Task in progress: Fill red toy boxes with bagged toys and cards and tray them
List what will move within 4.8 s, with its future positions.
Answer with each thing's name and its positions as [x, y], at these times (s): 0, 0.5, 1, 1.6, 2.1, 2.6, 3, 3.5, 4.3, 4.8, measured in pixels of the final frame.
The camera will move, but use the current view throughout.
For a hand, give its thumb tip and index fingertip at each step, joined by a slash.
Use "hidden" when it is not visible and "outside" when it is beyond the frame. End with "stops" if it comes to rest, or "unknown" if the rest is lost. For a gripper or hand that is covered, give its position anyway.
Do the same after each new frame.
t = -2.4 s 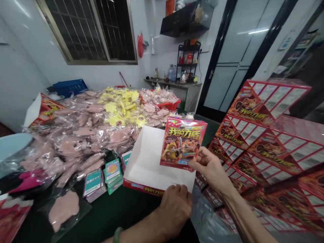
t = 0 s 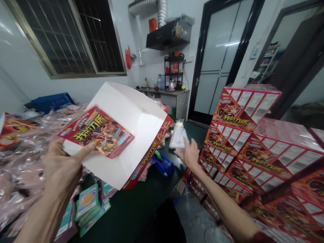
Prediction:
red display tray with white inside: [122, 135] [167, 120] [186, 136] [182, 138] [183, 142] [182, 143] [181, 146] [181, 146] hidden hidden
red toy box: [97, 132] [145, 116] [173, 129] [170, 134] [169, 136] [169, 137] [169, 139] [169, 140] hidden hidden
blue tape dispenser: [163, 163] [163, 163] [163, 163] [163, 163] [157, 162] [155, 171] stops
left hand: [99, 143]/[87, 137] [141, 123]/[128, 116] [169, 131]/[163, 124] [166, 137]/[166, 126] [165, 138]/[165, 126] [164, 139]/[164, 123] [163, 138]/[164, 131] [167, 143]/[165, 128] outside unknown
right hand: [177, 151]/[184, 140] [184, 138]/[185, 134] [208, 158]/[208, 154] [180, 159]/[181, 150] [171, 167]/[173, 169] [170, 167]/[174, 167] [169, 168]/[172, 169] [169, 170]/[171, 163] outside unknown

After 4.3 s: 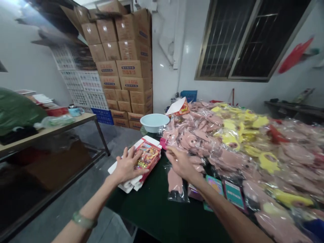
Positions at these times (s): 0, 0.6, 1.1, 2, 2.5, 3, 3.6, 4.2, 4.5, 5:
red toy box: [142, 159] [139, 164] [197, 206] [212, 204] [217, 216] [224, 215] [218, 213] [221, 216] [223, 219] [215, 212]
left hand: [147, 168]/[143, 150] [140, 169]/[127, 148] [194, 206]/[190, 194] [202, 191]/[192, 167] [201, 200]/[193, 180] [206, 211]/[210, 203] [197, 201]/[198, 192] [207, 208]/[212, 200] [205, 205]/[208, 206] [205, 214]/[210, 204]
right hand: [169, 154]/[165, 150] [143, 143]/[145, 147] [207, 184]/[204, 181] [235, 203]/[228, 187] [237, 219]/[232, 201] [241, 224]/[238, 209] [240, 221]/[233, 207] [239, 223]/[234, 213] [242, 222]/[237, 217] [235, 222]/[234, 211]

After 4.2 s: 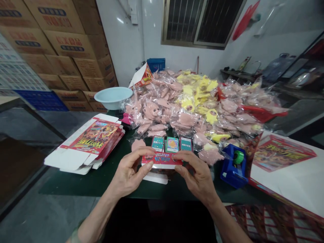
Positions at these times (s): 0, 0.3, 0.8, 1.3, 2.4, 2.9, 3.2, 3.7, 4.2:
blue tape dispenser: [234, 166] [234, 166] [234, 166] [234, 166] [225, 157] [226, 160] stops
left hand: [152, 163]/[155, 156] [150, 162]/[152, 162] [153, 168]/[154, 159] [153, 161]/[146, 148] [154, 162]/[147, 147] unknown
right hand: [176, 165]/[173, 159] [177, 163]/[174, 161] [174, 166]/[171, 158] [226, 176]/[260, 177] [235, 161]/[235, 164] [243, 166]/[245, 173] [240, 171]/[236, 175] [177, 174]/[174, 184] [162, 169]/[162, 181]

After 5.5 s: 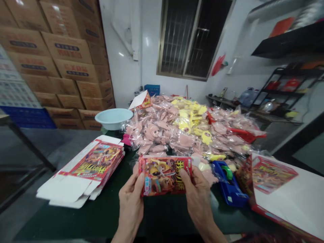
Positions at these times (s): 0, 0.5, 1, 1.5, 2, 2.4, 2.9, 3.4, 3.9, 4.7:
red toy box: [165, 175] [166, 179] [159, 195] [153, 183] [163, 189] [173, 195] [167, 191] [173, 195] [176, 201] [171, 192]
pink toy in clear bag: hidden hidden [180, 140] [187, 138] [188, 153] [197, 170] [205, 148] [176, 162] [180, 166] [176, 169]
left hand: [143, 173]/[143, 166] [161, 195]/[159, 177] [155, 206]/[150, 194] [154, 190]/[147, 185] [164, 188]/[157, 182] [174, 199]/[167, 189] [168, 193]/[161, 187] [172, 196]/[167, 189] [175, 200]/[170, 189] [171, 195]/[164, 188]
right hand: [181, 171]/[180, 173] [163, 191]/[157, 186] [187, 136]/[188, 135] [194, 134]/[193, 128] [212, 159]/[212, 154] [204, 165]/[221, 179] [222, 149]/[231, 163] [194, 170]/[192, 151] [191, 169]/[186, 150] [203, 174]/[210, 148]

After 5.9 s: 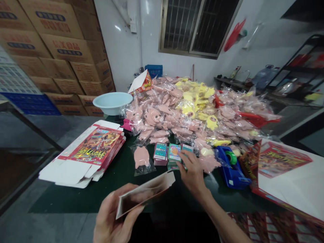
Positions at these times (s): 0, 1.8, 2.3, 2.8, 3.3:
red toy box: [146, 196] [137, 205] [146, 199] [156, 194] [165, 188]
pink toy in clear bag: [143, 196] [136, 205] hidden hidden hidden
small bunch of picture cards: [175, 152] [161, 152] [159, 151] [166, 140] [174, 167]
left hand: [134, 203]/[111, 191] [130, 209]/[119, 195] unknown
right hand: [179, 162]/[176, 156] [157, 164]/[160, 158] [159, 162]/[161, 163] [171, 142]/[169, 140] [191, 167]/[193, 156]

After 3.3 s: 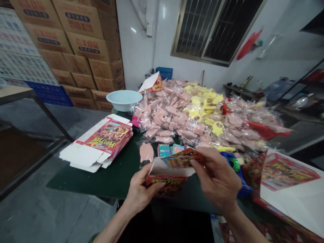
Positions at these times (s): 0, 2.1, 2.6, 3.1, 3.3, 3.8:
red toy box: [169, 180] [174, 170] [175, 170] [177, 170] [178, 171] [180, 173]
left hand: [162, 181]/[159, 165] [168, 173]/[156, 156] [164, 174]/[162, 163] [161, 166]/[163, 162] [164, 163]/[159, 152] [165, 163]/[165, 167]

